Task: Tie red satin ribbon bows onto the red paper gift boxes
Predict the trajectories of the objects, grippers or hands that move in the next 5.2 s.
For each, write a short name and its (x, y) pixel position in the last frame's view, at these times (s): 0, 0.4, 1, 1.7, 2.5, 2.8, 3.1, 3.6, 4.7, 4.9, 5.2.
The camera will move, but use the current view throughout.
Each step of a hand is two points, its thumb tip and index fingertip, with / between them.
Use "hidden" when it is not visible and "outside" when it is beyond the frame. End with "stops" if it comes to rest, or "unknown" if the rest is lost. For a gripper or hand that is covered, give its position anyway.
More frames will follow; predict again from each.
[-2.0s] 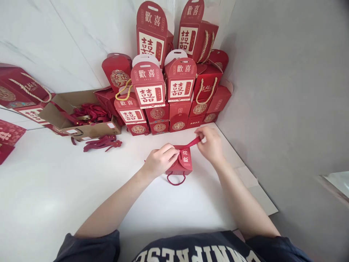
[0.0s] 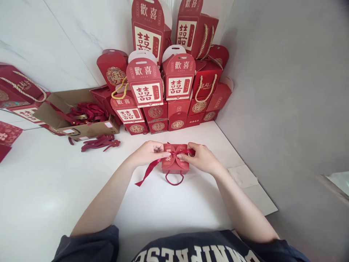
red paper gift box with cord handle: (176, 159) (176, 159) (175, 160) (175, 163) (174, 167) (175, 166) (175, 165) (175, 165) (175, 163) stops
left hand: (172, 154)/(161, 157) (168, 157)/(163, 159) (157, 165)/(155, 167) (171, 157)/(172, 159) (174, 161)/(176, 160) (175, 158)/(174, 159) (175, 155)/(168, 155) (176, 155)/(168, 154) (170, 151)/(168, 154) (173, 156)/(168, 155) (172, 152)/(170, 155)
right hand: (178, 156)/(190, 156) (186, 146)/(193, 155) (188, 152)/(193, 157) (189, 153)/(195, 159) (174, 157)/(172, 154) (177, 154)/(176, 156) (180, 155)/(180, 156) (179, 157)/(178, 161) (177, 156)/(175, 154) (178, 155)/(178, 155) (178, 155)/(178, 156)

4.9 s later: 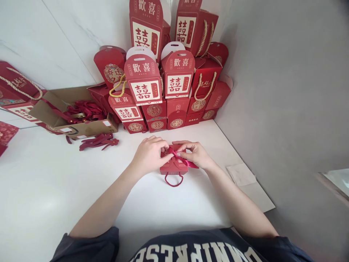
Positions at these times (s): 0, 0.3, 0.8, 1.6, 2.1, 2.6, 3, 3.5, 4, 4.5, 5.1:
left hand: (172, 154)/(167, 154) (171, 150)/(169, 154) (161, 154)/(158, 155) (156, 155)/(166, 157) (158, 154)/(165, 155) (158, 152)/(166, 152) (165, 149)/(162, 154) (168, 153)/(161, 161) (167, 149)/(158, 155) (168, 150)/(162, 157) (172, 152)/(163, 154)
right hand: (177, 154)/(176, 154) (177, 154)/(177, 155) (187, 154)/(188, 156) (182, 152)/(183, 152) (183, 153)/(182, 154) (183, 152)/(181, 152) (180, 150)/(181, 155) (180, 149)/(180, 157) (182, 148)/(184, 156) (184, 148)/(182, 146) (174, 172)/(173, 174)

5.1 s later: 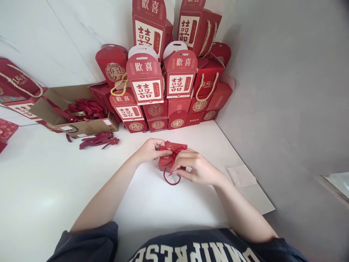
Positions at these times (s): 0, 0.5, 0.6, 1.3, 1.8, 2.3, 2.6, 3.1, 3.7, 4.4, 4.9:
red paper gift box with cord handle: (172, 158) (172, 158) (172, 159) (174, 160) (175, 161) (175, 161) stops
left hand: (173, 152)/(163, 154) (171, 148)/(162, 154) (170, 146)/(159, 154) (172, 147)/(157, 151) (175, 162)/(163, 155) (174, 163)/(165, 157) (174, 164)/(167, 158) (174, 163)/(168, 158) (174, 152)/(161, 156) (175, 152)/(161, 157) (176, 164)/(170, 158)
right hand: (175, 172)/(174, 174) (181, 165)/(183, 159) (182, 157)/(182, 154) (187, 163)/(194, 172) (189, 148)/(188, 150) (184, 152)/(186, 159) (186, 152)/(187, 160) (189, 152)/(191, 159) (195, 144)/(196, 152) (192, 171)/(199, 182) (195, 147)/(192, 150)

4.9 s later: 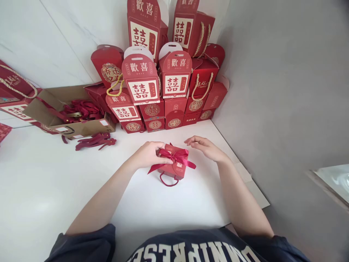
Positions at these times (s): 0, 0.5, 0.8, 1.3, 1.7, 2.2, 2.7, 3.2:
left hand: (173, 163)/(167, 157) (172, 164)/(167, 157) (172, 164)/(167, 157) (167, 167)/(166, 157) (163, 168)/(170, 155) (167, 157)/(161, 160) (166, 157)/(161, 159) (175, 154)/(175, 145)
right hand: (191, 146)/(189, 149) (184, 156)/(190, 161) (184, 159)/(193, 162) (185, 150)/(188, 159) (184, 149)/(184, 159) (179, 154)/(177, 150) (177, 159)/(176, 155) (192, 154)/(190, 149)

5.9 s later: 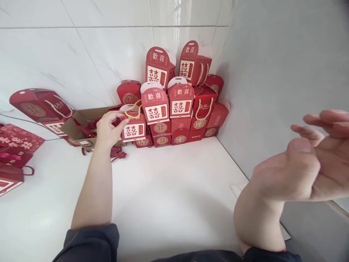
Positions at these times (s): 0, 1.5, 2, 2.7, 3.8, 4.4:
red paper gift box with cord handle: (133, 125) (183, 173) (185, 174) (187, 177) (182, 169) (181, 166)
left hand: (128, 121)/(127, 118) (173, 164)/(179, 167) (179, 180)/(189, 177) (177, 195)/(182, 184) (182, 181)/(182, 164) (176, 173)/(174, 159)
right hand: (290, 138)/(331, 136) (190, 164)/(184, 165) (188, 167)/(181, 163) (189, 169)/(183, 154) (184, 185)/(179, 183) (184, 166)/(180, 156)

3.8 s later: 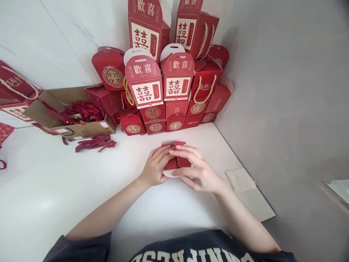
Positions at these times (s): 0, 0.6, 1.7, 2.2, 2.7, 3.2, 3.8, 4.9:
red satin ribbon: hidden hidden hidden hidden hidden outside (157, 157) (170, 171)
left hand: (175, 172)/(176, 154) (169, 163)/(167, 149) (66, 114)/(59, 116) (92, 111)/(86, 110) unknown
right hand: (179, 178)/(172, 176) (178, 156)/(174, 145) (177, 158)/(169, 149) (177, 158)/(169, 149) (177, 158)/(169, 149) (177, 158)/(170, 148) (165, 150)/(156, 130) (200, 131)/(200, 132)

